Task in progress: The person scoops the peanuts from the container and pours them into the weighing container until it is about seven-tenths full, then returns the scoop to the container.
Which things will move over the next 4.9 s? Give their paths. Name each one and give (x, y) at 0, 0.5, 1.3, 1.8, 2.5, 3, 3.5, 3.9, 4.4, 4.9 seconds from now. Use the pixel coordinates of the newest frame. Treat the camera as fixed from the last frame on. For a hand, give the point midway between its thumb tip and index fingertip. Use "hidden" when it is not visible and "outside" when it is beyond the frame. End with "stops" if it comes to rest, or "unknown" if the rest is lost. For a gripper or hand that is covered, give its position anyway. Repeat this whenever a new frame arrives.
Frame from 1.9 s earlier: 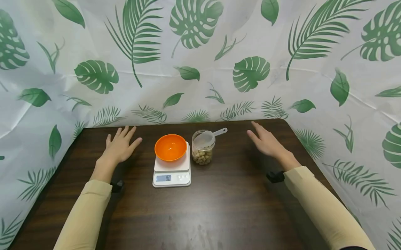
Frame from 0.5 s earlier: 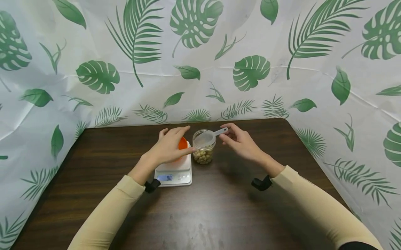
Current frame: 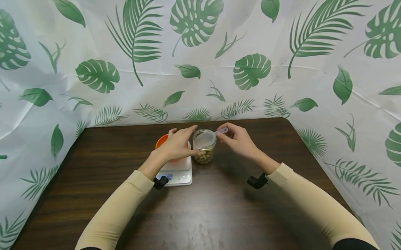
translucent plastic scoop: (209, 137) (209, 138) (208, 137) (209, 135) (208, 134) (208, 134) (208, 134) (212, 132) (214, 130) (211, 134)
right hand: (224, 133) (221, 135) (221, 133) (221, 132) (219, 131) (218, 130) (219, 130) (222, 127) (222, 124) (216, 128)

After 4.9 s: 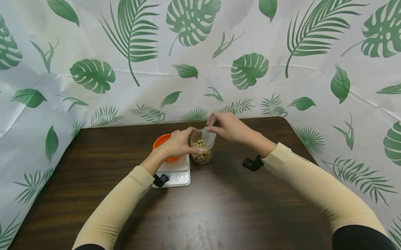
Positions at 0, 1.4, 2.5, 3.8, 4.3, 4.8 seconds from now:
translucent plastic scoop: (209, 134) (204, 135) (207, 135) (212, 132) (215, 128) (204, 126)
left hand: (206, 141) (206, 141) (207, 141) (203, 141) (188, 139) (176, 142)
right hand: (214, 128) (214, 130) (220, 130) (228, 127) (233, 124) (221, 121)

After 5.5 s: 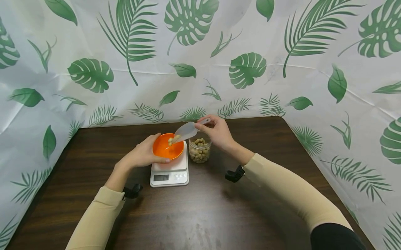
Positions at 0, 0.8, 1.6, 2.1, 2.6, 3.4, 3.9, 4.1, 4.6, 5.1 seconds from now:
translucent plastic scoop: (189, 130) (196, 125) (208, 125) (207, 130) (205, 131) (201, 134) (203, 131) (206, 129) (204, 131) (202, 134)
left hand: (172, 146) (172, 145) (192, 139) (200, 139) (204, 140) stops
right hand: (203, 124) (211, 120) (221, 118) (217, 125) (212, 128) (209, 130) (214, 125) (218, 124) (219, 127) (213, 131)

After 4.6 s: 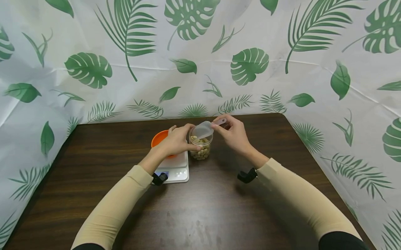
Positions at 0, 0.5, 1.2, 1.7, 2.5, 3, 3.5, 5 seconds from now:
translucent plastic scoop: (205, 128) (203, 132) (207, 129) (208, 128) (210, 129) (214, 129) (208, 125) (188, 131)
left hand: (205, 137) (205, 138) (205, 137) (205, 137) (205, 137) (205, 137) (193, 135) (172, 144)
right hand: (220, 124) (214, 129) (222, 125) (225, 124) (227, 125) (231, 124) (225, 120) (201, 125)

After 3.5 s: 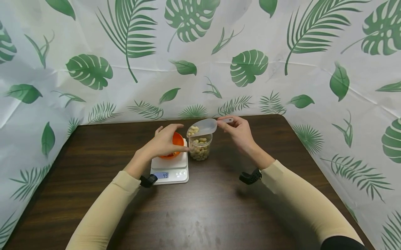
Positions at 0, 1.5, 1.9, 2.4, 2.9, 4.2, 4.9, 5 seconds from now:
translucent plastic scoop: (207, 126) (188, 132) (187, 131) (197, 126) (207, 123) (202, 136) (204, 132) (204, 132)
left hand: (193, 136) (172, 144) (172, 144) (173, 143) (182, 140) (198, 135) (201, 137) (201, 137)
right hand: (225, 121) (200, 126) (200, 126) (212, 119) (222, 117) (212, 132) (215, 128) (215, 127)

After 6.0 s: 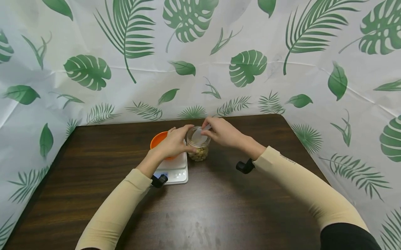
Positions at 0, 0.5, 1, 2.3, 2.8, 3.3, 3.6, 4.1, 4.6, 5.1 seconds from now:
translucent plastic scoop: (200, 135) (201, 134) (202, 133) (209, 130) (211, 129) (209, 126) (204, 124) (192, 126) (190, 127) (186, 128)
left hand: (202, 137) (203, 137) (202, 137) (203, 137) (202, 136) (193, 136) (183, 137) (172, 142) stops
right hand: (208, 131) (212, 130) (214, 130) (225, 126) (228, 126) (226, 123) (221, 121) (209, 121) (205, 123) (200, 124)

